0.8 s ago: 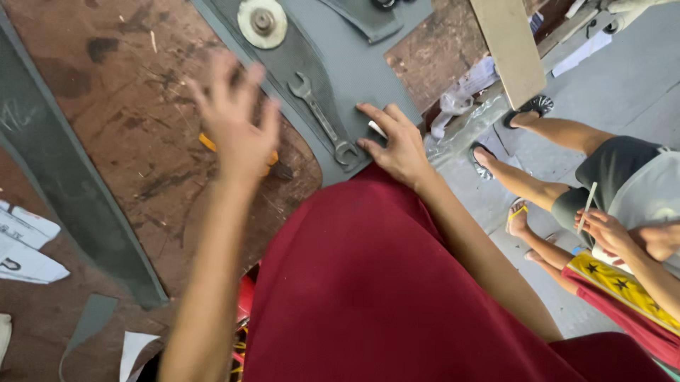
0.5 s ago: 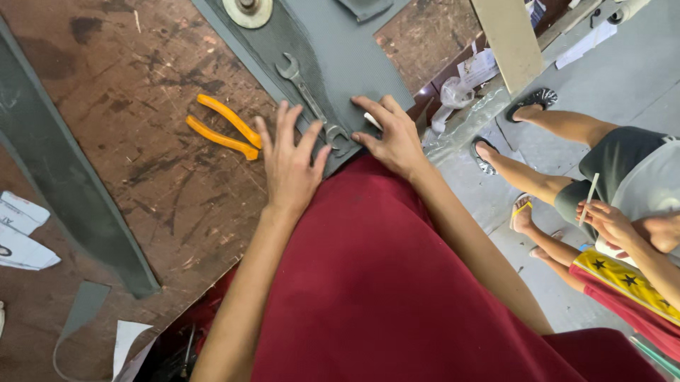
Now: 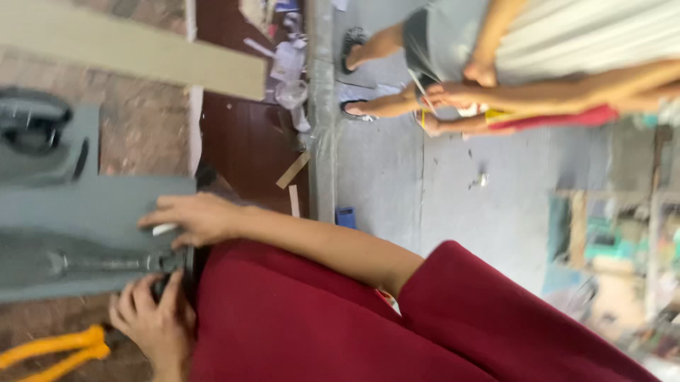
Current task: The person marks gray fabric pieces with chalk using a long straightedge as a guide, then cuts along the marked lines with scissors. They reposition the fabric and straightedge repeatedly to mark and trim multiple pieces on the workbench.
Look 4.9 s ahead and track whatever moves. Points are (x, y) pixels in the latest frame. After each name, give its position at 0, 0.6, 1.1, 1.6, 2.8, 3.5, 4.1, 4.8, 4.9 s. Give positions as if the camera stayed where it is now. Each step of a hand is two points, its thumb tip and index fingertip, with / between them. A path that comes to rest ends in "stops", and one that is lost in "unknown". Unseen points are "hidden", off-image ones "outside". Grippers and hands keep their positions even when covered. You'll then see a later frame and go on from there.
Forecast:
long wide tan straightedge: (106, 45) (106, 45) (106, 45) (4, 24) (22, 315) (73, 304) (11, 312) (20, 307) (20, 307)
white chalk pencil: (164, 228) (159, 195) (129, 43) (150, 28) (256, 254) stops
left hand: (177, 292)/(177, 274) (102, 285)/(69, 275) outside (89, 327)/(46, 335) outside unknown
right hand: (172, 253)/(132, 227) (150, 203)/(150, 196) (128, 83)/(119, 14) (154, 63)/(151, 24) (245, 267)/(238, 262) stops

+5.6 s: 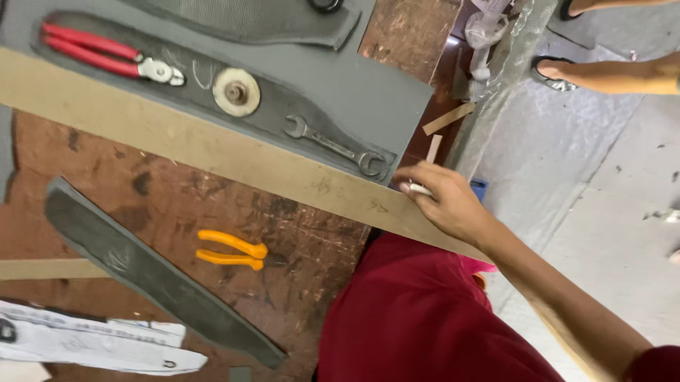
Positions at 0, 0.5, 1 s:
long wide tan straightedge: (223, 152) (224, 154) (197, 165)
white chalk pencil: (420, 189) (409, 194) (400, 183)
left hand: (115, 344)/outside outside (113, 168)/(41, 134)
right hand: (406, 187)/(399, 174) (396, 193)/(389, 180) (408, 161)/(376, 157)

